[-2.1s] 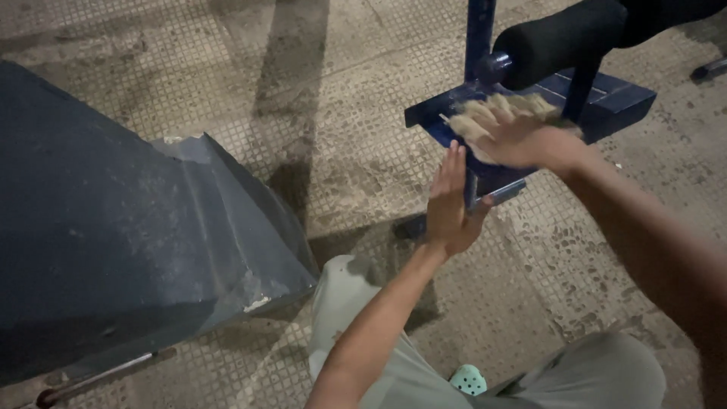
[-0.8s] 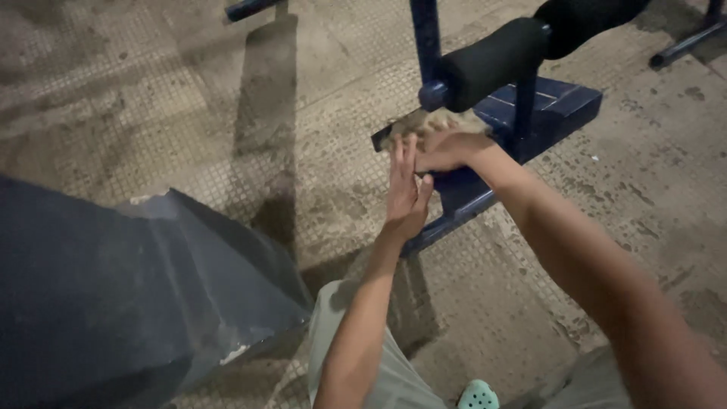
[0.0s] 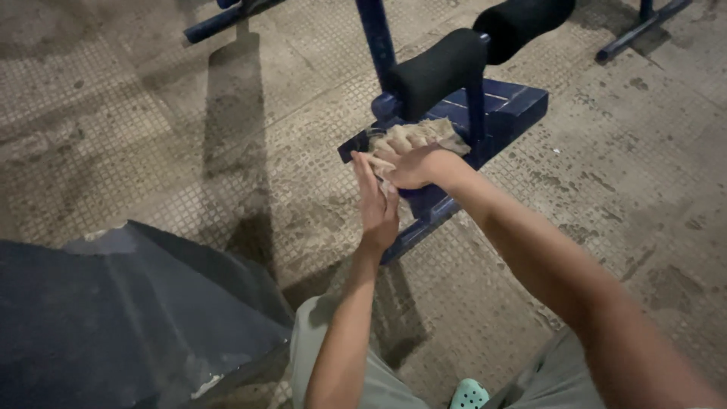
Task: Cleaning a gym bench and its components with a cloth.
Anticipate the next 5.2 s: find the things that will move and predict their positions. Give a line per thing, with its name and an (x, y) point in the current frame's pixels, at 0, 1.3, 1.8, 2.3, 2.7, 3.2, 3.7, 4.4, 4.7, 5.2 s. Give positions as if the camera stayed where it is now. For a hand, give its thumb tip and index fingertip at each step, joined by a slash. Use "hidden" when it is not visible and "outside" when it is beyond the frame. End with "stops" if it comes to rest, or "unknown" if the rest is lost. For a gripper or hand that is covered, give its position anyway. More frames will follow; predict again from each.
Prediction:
beige cleaning cloth: (412, 142) (396, 138) (418, 133) (444, 162) (520, 143) (569, 112) (565, 106) (541, 115) (553, 106) (521, 113)
left hand: (393, 183)/(360, 154) (393, 184)/(358, 152) (391, 187)/(366, 150) (402, 184)/(377, 145) (508, 160)/(482, 126) (525, 154)/(495, 113) (530, 156)/(501, 115) (522, 136)/(497, 130) (506, 143)/(483, 138) (532, 137)/(490, 134)
right hand: (377, 180)/(362, 156) (370, 173)/(365, 152) (393, 167)/(376, 149) (429, 195)/(419, 171) (510, 170)/(512, 147) (541, 134)/(538, 121) (536, 128)/(538, 117) (517, 135)/(514, 121) (537, 105)/(522, 101) (503, 141)/(495, 139)

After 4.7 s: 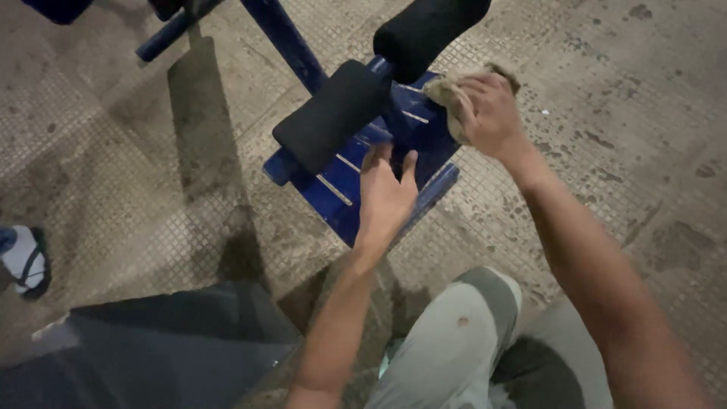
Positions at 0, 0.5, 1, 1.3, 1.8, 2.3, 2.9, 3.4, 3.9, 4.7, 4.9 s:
beige cleaning cloth: (466, 98) (448, 101) (442, 111) (420, 107) (415, 100) (406, 96) (408, 110) (409, 108) (409, 98) (407, 104) (400, 104)
left hand: (414, 153)/(395, 148) (426, 152)/(396, 147) (429, 152)/(380, 153) (431, 146)/(387, 154) (442, 143)/(387, 136) (442, 162)/(377, 124) (375, 162)/(343, 143) (377, 157)/(342, 144) (374, 156)/(340, 148) (372, 159)/(337, 154) (371, 161)/(337, 156)
right hand: (446, 102)/(434, 97) (432, 138)/(430, 133) (417, 143)/(398, 113) (422, 158)/(398, 131) (411, 139)/(388, 130) (378, 134)/(358, 116) (395, 153)/(365, 135) (408, 137)/(386, 123) (376, 119)/(364, 100) (395, 112)/(393, 110) (396, 107)/(388, 103)

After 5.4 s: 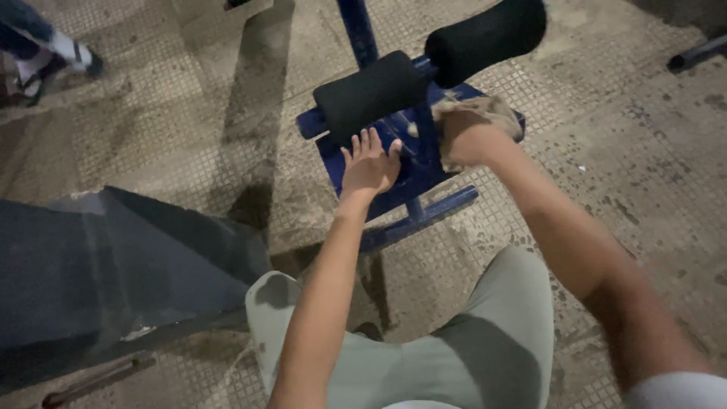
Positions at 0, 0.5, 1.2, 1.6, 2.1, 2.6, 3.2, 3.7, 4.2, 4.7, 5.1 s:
beige cleaning cloth: (479, 118) (474, 125) (472, 147) (473, 143) (413, 35) (431, 32) outside outside outside outside outside
left hand: (397, 142)/(369, 127) (398, 142)/(372, 128) (416, 143)/(397, 116) (416, 148)/(416, 123) (413, 130)/(404, 135) (386, 43)/(380, 49) outside outside outside outside outside
right hand: (446, 150)/(438, 130) (473, 128)/(466, 112) (447, 164)/(467, 142) (458, 162)/(466, 142) (397, 33)/(401, 21) (393, 11)/(407, 23) outside outside outside outside outside

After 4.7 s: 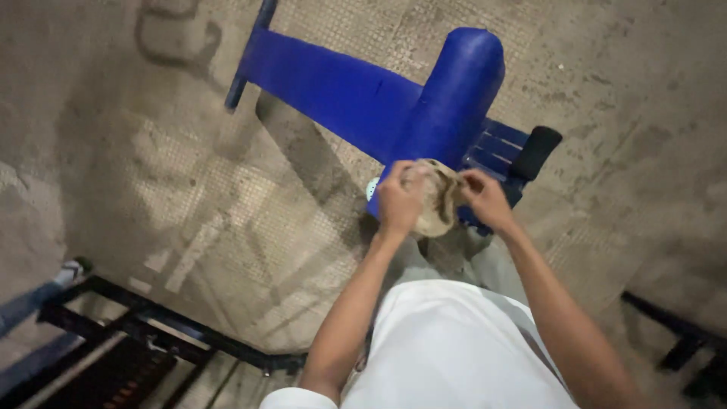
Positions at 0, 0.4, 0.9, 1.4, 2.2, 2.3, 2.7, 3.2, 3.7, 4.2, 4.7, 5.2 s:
beige cleaning cloth: (434, 197) (427, 165) (419, 155) (409, 156) (427, 63) (427, 66) (408, 137) (400, 163) (424, 95) (416, 145) (433, 80) (412, 154)
left hand: (423, 170)/(415, 165) (400, 149)/(382, 133) (361, 164)/(363, 154) (343, 140)/(365, 138) (376, 131)/(367, 116) (376, 133)/(369, 109) (371, 141)/(372, 113) (370, 143)/(369, 115) (376, 138)/(374, 110) (386, 123)/(383, 92) stops
right hand: (458, 188)/(457, 181) (453, 147)/(462, 130) (417, 150)/(416, 122) (380, 169)/(398, 137) (409, 70)/(443, 42) (412, 72)/(442, 44) (396, 145)/(419, 122) (387, 171)/(411, 153) (402, 101)/(443, 81) (404, 150)/(431, 133) (420, 87)/(454, 65) (393, 162)/(413, 146)

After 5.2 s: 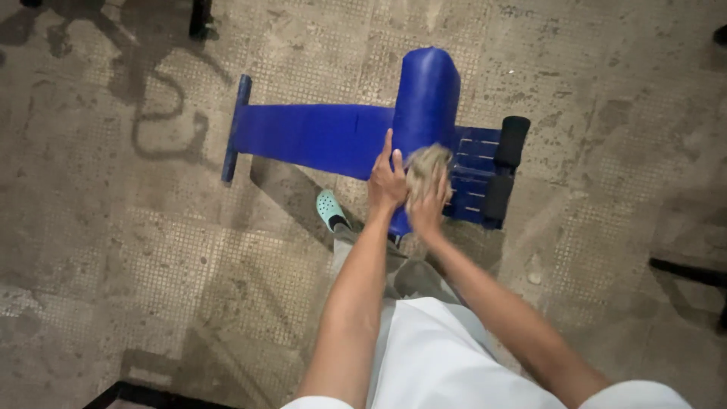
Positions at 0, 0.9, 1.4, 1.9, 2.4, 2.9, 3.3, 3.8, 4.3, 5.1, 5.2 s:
beige cleaning cloth: (428, 173) (422, 198) (437, 87) (428, 205) (443, 149) (443, 93) (434, 159) (435, 174) (432, 193) (441, 182) (442, 178)
left hand: (397, 152)/(388, 130) (400, 151)/(390, 128) (368, 157)/(373, 151) (403, 152)/(393, 148) (437, 140)/(399, 121) (432, 136)/(397, 120) (430, 135)/(395, 120) (442, 161)/(446, 124) (483, 114)/(486, 92) (482, 163)/(497, 146) (470, 185)/(483, 171)
right hand: (412, 185)/(427, 165) (413, 203)/(432, 181) (408, 103)/(425, 67) (407, 214)/(428, 190) (443, 152)/(447, 144) (433, 100)/(450, 84) (419, 175)/(431, 160) (438, 172)/(438, 168) (448, 194)/(435, 183) (433, 184)/(438, 177) (429, 186)/(435, 177)

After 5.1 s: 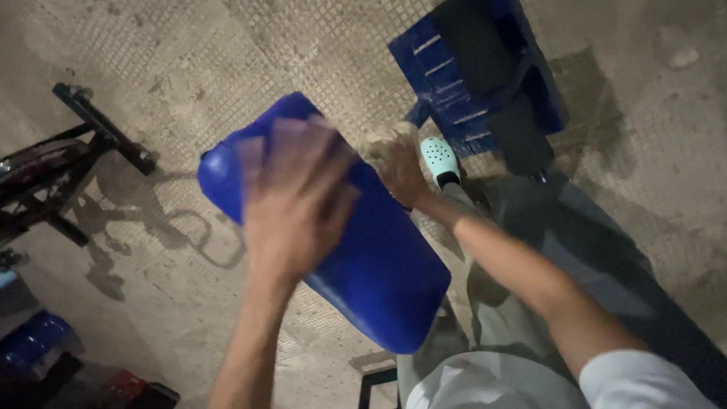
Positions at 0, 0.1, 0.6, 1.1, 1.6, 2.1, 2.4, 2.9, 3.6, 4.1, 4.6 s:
beige cleaning cloth: (386, 145) (384, 137) (413, 105) (419, 98) (408, 121) (410, 133) (419, 121) (428, 118) (414, 170) (400, 85) (425, 98)
left hand: (350, 191)/(339, 146) (388, 186)/(386, 144) (400, 128)/(394, 111) (409, 109)/(402, 96) (421, 82)/(398, 91) (427, 79)/(404, 95) (425, 85)/(402, 94) (429, 81)/(407, 96) (395, 97)/(386, 96) (334, 180)/(323, 127) (389, 53)/(415, 16)
right hand: (379, 160)/(378, 143) (378, 165)/(375, 147) (404, 128)/(404, 109) (404, 128)/(406, 120) (384, 150)/(387, 141) (377, 149)/(389, 124) (389, 131)/(393, 113) (390, 132)/(394, 119) (433, 159)/(409, 152) (401, 114)/(391, 83) (396, 108)/(394, 89)

